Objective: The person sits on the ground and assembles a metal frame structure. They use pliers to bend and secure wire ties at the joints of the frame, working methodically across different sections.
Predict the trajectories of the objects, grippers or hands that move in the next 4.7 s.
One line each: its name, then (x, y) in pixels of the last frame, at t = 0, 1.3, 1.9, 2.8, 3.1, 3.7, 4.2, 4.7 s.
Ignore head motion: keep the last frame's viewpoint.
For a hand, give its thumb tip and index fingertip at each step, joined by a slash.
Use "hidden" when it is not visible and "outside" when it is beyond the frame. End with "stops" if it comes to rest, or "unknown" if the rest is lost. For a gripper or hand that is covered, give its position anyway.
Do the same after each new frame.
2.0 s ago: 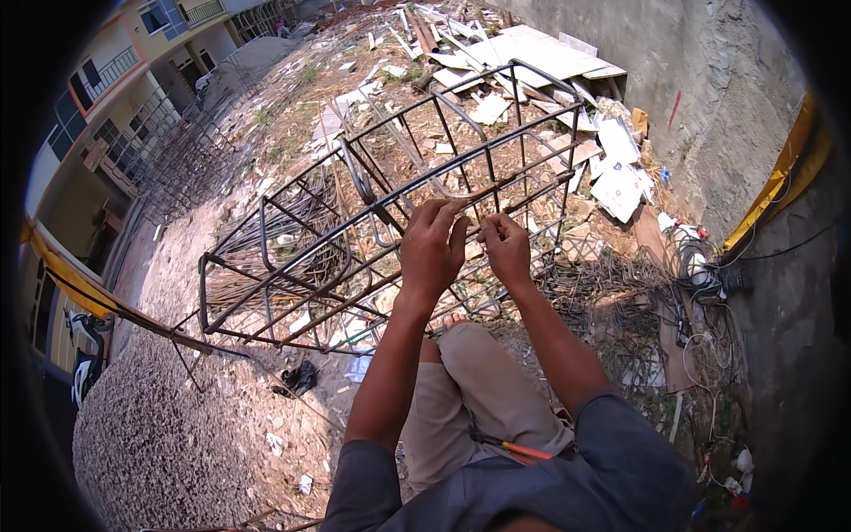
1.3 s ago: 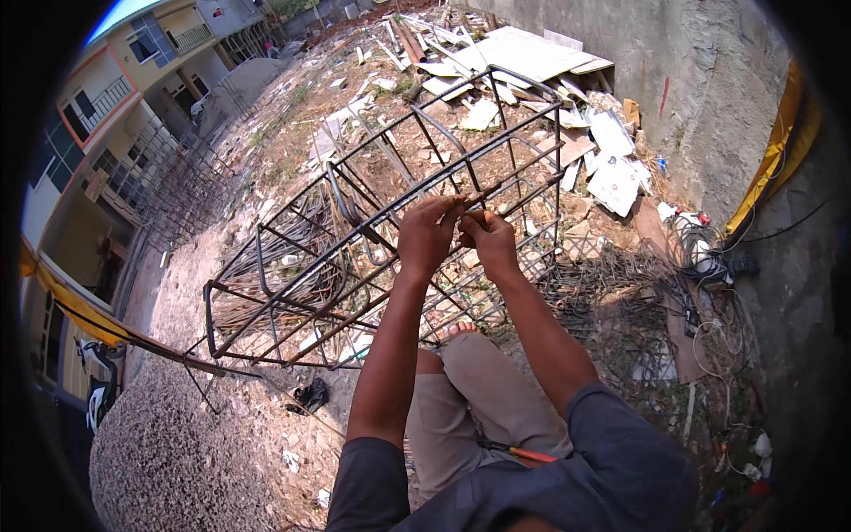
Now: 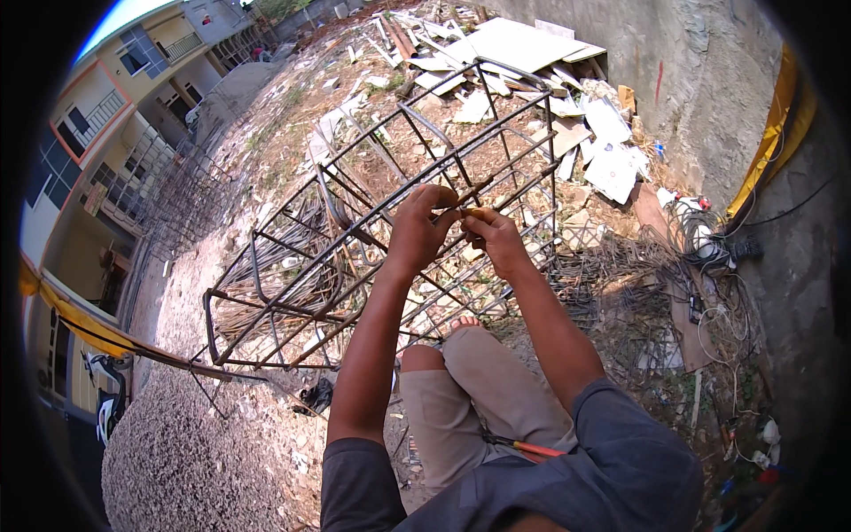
left hand: (456, 214)/(452, 193) (457, 211)/(451, 207) (448, 200)/(443, 178) (456, 209)/(457, 200) (457, 218)/(463, 207) (455, 204)/(450, 192) (457, 203)/(452, 199) (456, 208)/(454, 202)
right hand: (467, 218)/(462, 218) (459, 209)/(466, 214) (455, 198)/(464, 222) (463, 201)/(473, 222) (469, 206)/(469, 226) (464, 211)/(460, 219) (456, 232)/(460, 239) (475, 212)/(473, 220)

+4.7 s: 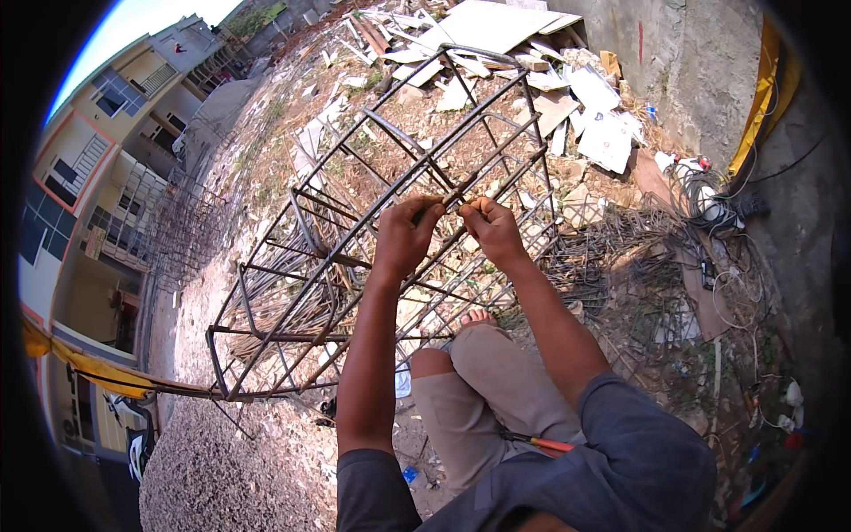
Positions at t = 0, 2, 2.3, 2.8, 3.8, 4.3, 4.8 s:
orange-handled pliers: (536, 440) (467, 255) (476, 247) (478, 260) (487, 250) (480, 262) (480, 252)
right hand: (462, 209)/(460, 217) (463, 270)/(462, 266) (473, 261)/(479, 253) (479, 278)/(480, 286) (495, 281)/(497, 266) (505, 276)/(482, 297) (492, 269)/(494, 266)

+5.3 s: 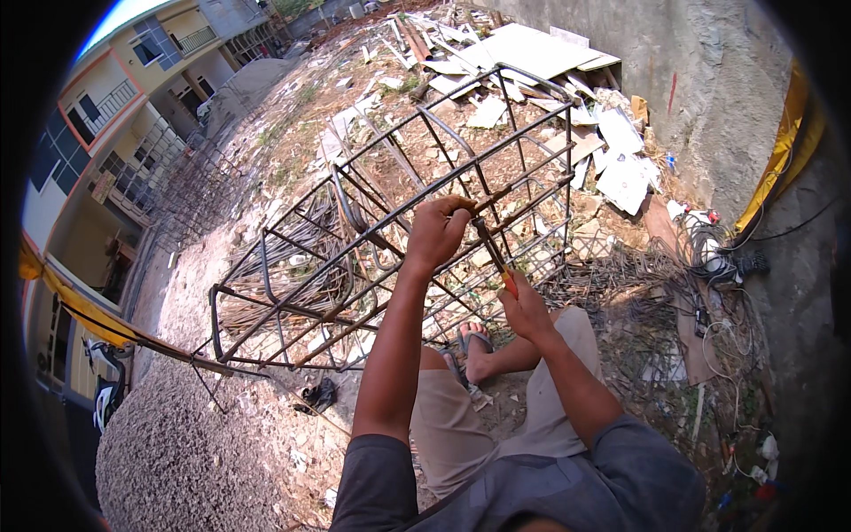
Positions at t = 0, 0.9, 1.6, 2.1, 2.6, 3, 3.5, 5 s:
rectangular rebar cage: (396, 231) (396, 231) (396, 231) (396, 231) (396, 231) (396, 231) (408, 239) (411, 215)
orange-handled pliers: (497, 261) (513, 299) (486, 258) (487, 269) (501, 382) (478, 386) (462, 394) (462, 394)
left hand: (464, 210)/(469, 205) (467, 211)/(469, 203) (460, 216)/(468, 205) (463, 212)/(469, 203) (495, 284)/(487, 254) (328, 330)/(301, 320) (335, 265)/(319, 273) (348, 226)/(323, 217)
right hand: (499, 288)/(507, 283) (505, 319)/(504, 320) (480, 277)/(480, 278) (480, 290)/(483, 290) (491, 391)/(497, 402) (470, 400)/(477, 381) (387, 182)/(397, 166) (383, 149)/(411, 122)

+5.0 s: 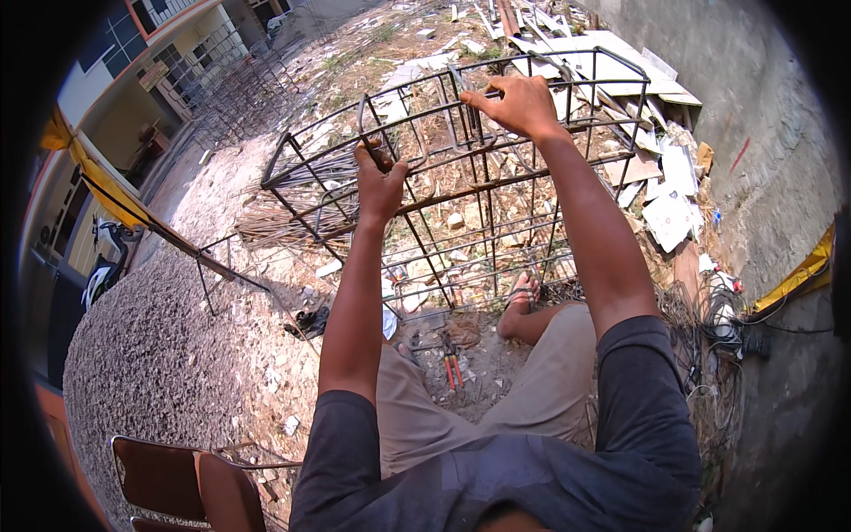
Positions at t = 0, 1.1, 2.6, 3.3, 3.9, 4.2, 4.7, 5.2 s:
rectangular rebar cage: (465, 173) (456, 181) (438, 181) (432, 169) (438, 169) (444, 176) (452, 186) (454, 195)
L-shaped rebar rod: hidden hidden (302, 275) (321, 280) (315, 302) (305, 301) (283, 315) (308, 306)
left hand: (403, 162)/(380, 146) (371, 209)/(361, 187) (359, 312)/(354, 311) (364, 308)/(353, 297) (321, 303)/(328, 315) (307, 314)/(319, 329) (288, 331)/(308, 347) (323, 332)/(343, 334)
right hand: (463, 100)/(495, 85) (455, 106)/(487, 97) (408, 101)/(428, 75) (405, 95)/(420, 74) (403, 98)/(427, 74) (401, 101)/(423, 73) (395, 125)/(411, 91) (392, 174)/(402, 145)

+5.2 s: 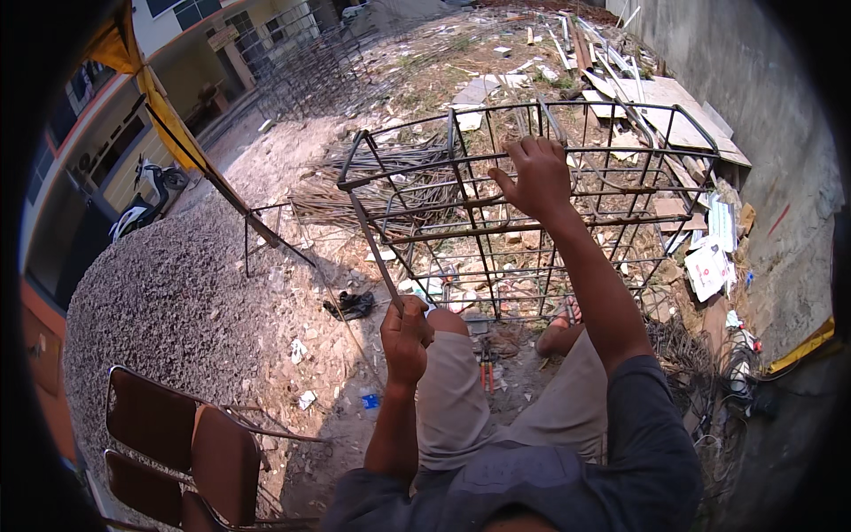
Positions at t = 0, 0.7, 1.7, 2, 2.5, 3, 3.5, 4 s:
L-shaped rebar rod: (386, 277) (431, 272) (455, 284) (482, 326) (463, 375) (500, 404) (483, 392) (478, 380)
left hand: (404, 302)/(421, 309) (459, 311)/(460, 311) (432, 312)/(452, 309) (428, 323)/(443, 322) (444, 323)/(440, 324) (445, 350)/(445, 363) (436, 349)/(449, 355) (430, 346)/(443, 353)
right hand: (494, 172)/(508, 148) (488, 183)/(499, 157) (455, 299)/(448, 305) (473, 319)/(455, 334) (461, 362)/(459, 397) (485, 437)/(495, 443) (486, 420)/(490, 423) (498, 386)/(500, 395)

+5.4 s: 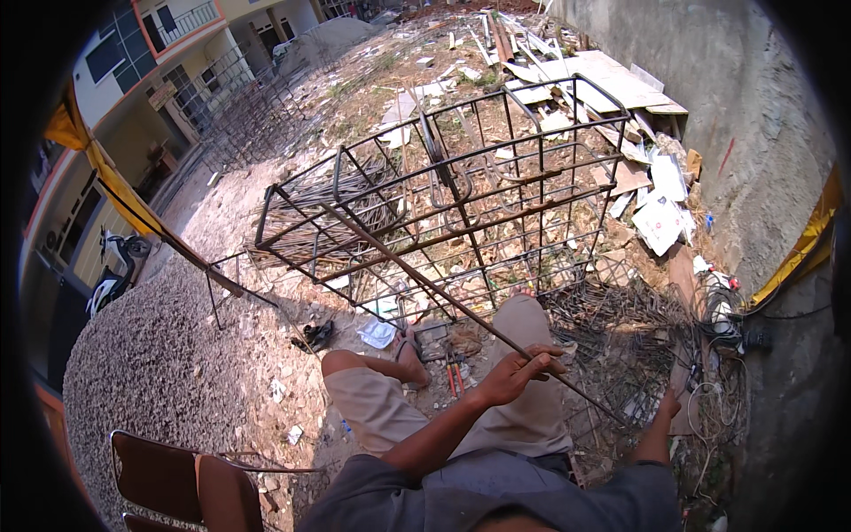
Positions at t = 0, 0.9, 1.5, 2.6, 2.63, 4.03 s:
L-shaped rebar rod: (472, 317) (559, 317) (553, 287) (511, 267) (512, 267) (489, 231)
left hand: (544, 356)/(559, 351) (590, 349)/(596, 361) (527, 209)/(532, 216) (494, 224)/(502, 217) (494, 225)/(499, 217) (495, 306)/(506, 289)
right hand: (675, 384)/(669, 400) (669, 452)/(666, 461) (703, 408)/(688, 401) (641, 290)/(623, 290) (641, 288)/(623, 288) (475, 214)/(493, 204)

